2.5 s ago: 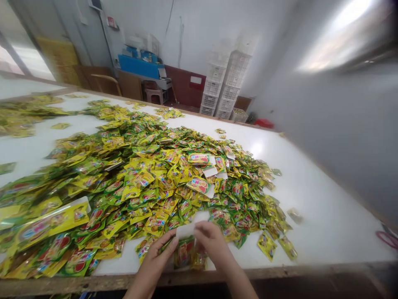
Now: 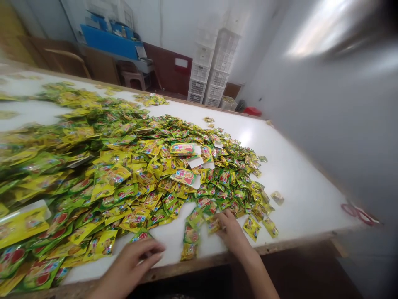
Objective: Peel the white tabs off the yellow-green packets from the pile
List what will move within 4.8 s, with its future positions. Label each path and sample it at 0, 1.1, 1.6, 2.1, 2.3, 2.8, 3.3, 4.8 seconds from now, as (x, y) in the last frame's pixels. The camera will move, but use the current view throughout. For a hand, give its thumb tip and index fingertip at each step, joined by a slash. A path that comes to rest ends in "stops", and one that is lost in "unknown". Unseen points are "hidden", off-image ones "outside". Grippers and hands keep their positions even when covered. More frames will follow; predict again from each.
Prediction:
yellow-green pouch with white tab: (185, 178) (185, 178) (191, 191) (179, 218) (178, 221) (177, 234) (169, 240) (168, 250)
small bunch of yellow-green packets: (215, 224) (200, 221) (215, 208) (199, 205) (195, 210) (180, 216) hidden hidden
left hand: (174, 240)/(176, 241) (190, 210)/(196, 211) (185, 194)/(194, 186) (175, 225)/(179, 206) (172, 227)/(176, 210) (180, 235)/(178, 225) (172, 243)/(175, 228) (161, 257)/(169, 243)
right hand: (224, 231)/(215, 220) (204, 221)/(204, 215) (215, 213)/(214, 207) (198, 206)/(198, 199) (196, 214)/(189, 210) (185, 220)/(183, 214) (172, 239)/(172, 231) (176, 251)/(169, 250)

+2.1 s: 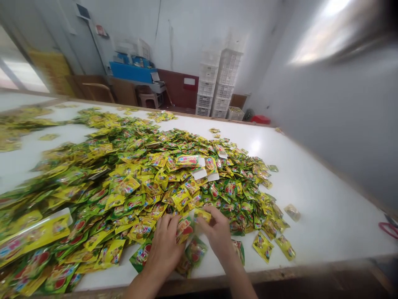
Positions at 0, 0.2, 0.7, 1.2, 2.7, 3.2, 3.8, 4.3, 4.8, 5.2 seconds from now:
yellow-green pouch with white tab: (184, 230) (182, 233) (180, 247) (172, 252) (171, 263) hidden hidden hidden hidden hidden
yellow-green pouch with white tab: (189, 160) (189, 160) (189, 160) (189, 160) (189, 160) (189, 160) (189, 160) (189, 160) (188, 163) (188, 240)
small bunch of yellow-green packets: (202, 216) (198, 221) (183, 227) hidden hidden hidden hidden hidden hidden hidden
small bunch of yellow-green packets: hidden hidden hidden hidden (198, 224) (203, 222) (203, 248) (205, 248) (213, 239) (198, 229)
left hand: (180, 237)/(184, 217) (177, 239)/(180, 221) (183, 247)/(182, 237) (174, 256)/(179, 240) (164, 270)/(172, 255) unknown
right hand: (201, 217)/(201, 211) (198, 225)/(192, 221) (187, 232)/(185, 225) (174, 250)/(174, 243) (178, 265)/(171, 262) (203, 222)/(209, 217) (204, 246)/(206, 238) (206, 243)/(205, 238) (213, 235)/(215, 229) (197, 226)/(193, 224)

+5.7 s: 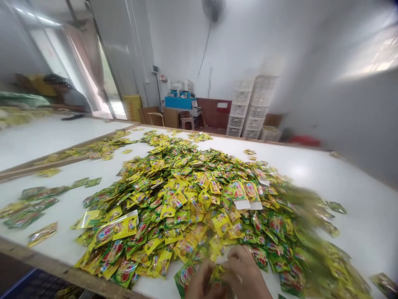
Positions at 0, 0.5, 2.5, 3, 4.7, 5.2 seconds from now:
left hand: (225, 286)/(225, 273) (212, 268)/(219, 265) unknown
right hand: (229, 271)/(224, 273) (233, 268)/(230, 263) (242, 251)/(248, 255) (241, 257)/(245, 260) unknown

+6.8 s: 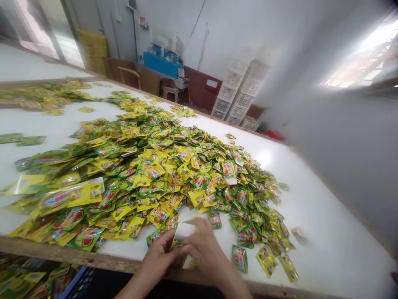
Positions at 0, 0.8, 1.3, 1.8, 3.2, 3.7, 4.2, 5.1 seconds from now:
yellow-green pouch with white tab: (229, 171) (229, 171) (229, 171) (229, 171) (229, 171) (229, 171) (231, 172) (191, 238)
small yellow packet: (267, 261) (267, 261) (267, 261) (267, 261) (270, 257) (250, 248) (237, 260) (204, 226)
left hand: (187, 246)/(189, 235) (179, 236)/(180, 225) unknown
right hand: (189, 241)/(185, 244) (183, 234)/(185, 228) (188, 240)/(187, 233) (189, 246)/(188, 239) (269, 256)/(271, 252) (254, 251)/(252, 247) (252, 266)/(246, 254) (210, 232)/(210, 235)

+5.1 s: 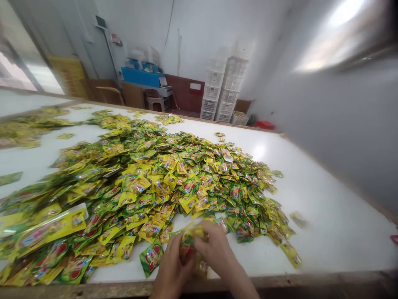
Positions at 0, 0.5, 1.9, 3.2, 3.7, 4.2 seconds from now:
yellow-green pouch with white tab: (187, 248) (175, 261) (177, 263) (173, 264) outside hidden
small yellow packet: (198, 233) (174, 243) hidden hidden hidden hidden
small bunch of yellow-green packets: hidden hidden hidden hidden (193, 184) (190, 233)
left hand: (190, 251)/(187, 233) (184, 257)/(187, 243) (173, 248)/(181, 239) (177, 258)/(182, 244) (97, 274)/(95, 267) (164, 270)/(171, 260)
right hand: (201, 238)/(201, 241) (189, 243)/(185, 241) (185, 245)/(184, 246) (182, 248)/(179, 251) (188, 188)/(194, 182) (189, 234)/(194, 232)

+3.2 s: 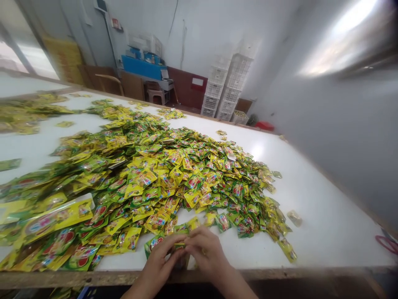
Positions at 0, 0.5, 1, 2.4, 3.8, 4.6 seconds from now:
yellow-green pouch with white tab: (180, 253) (58, 295) hidden hidden hidden hidden
yellow-green pouch with white tab: hidden hidden hidden (183, 184) (181, 248) (191, 250)
small bunch of yellow-green packets: hidden (198, 179) (194, 225) hidden (187, 234) (191, 238)
left hand: (183, 248)/(188, 235) (106, 261)/(103, 255) (171, 259)/(177, 249) (177, 175)/(181, 169) (184, 237)/(189, 226) (194, 247)/(194, 238)
right hand: (190, 239)/(187, 241) (193, 182)/(199, 177) (193, 226)/(198, 224) unknown

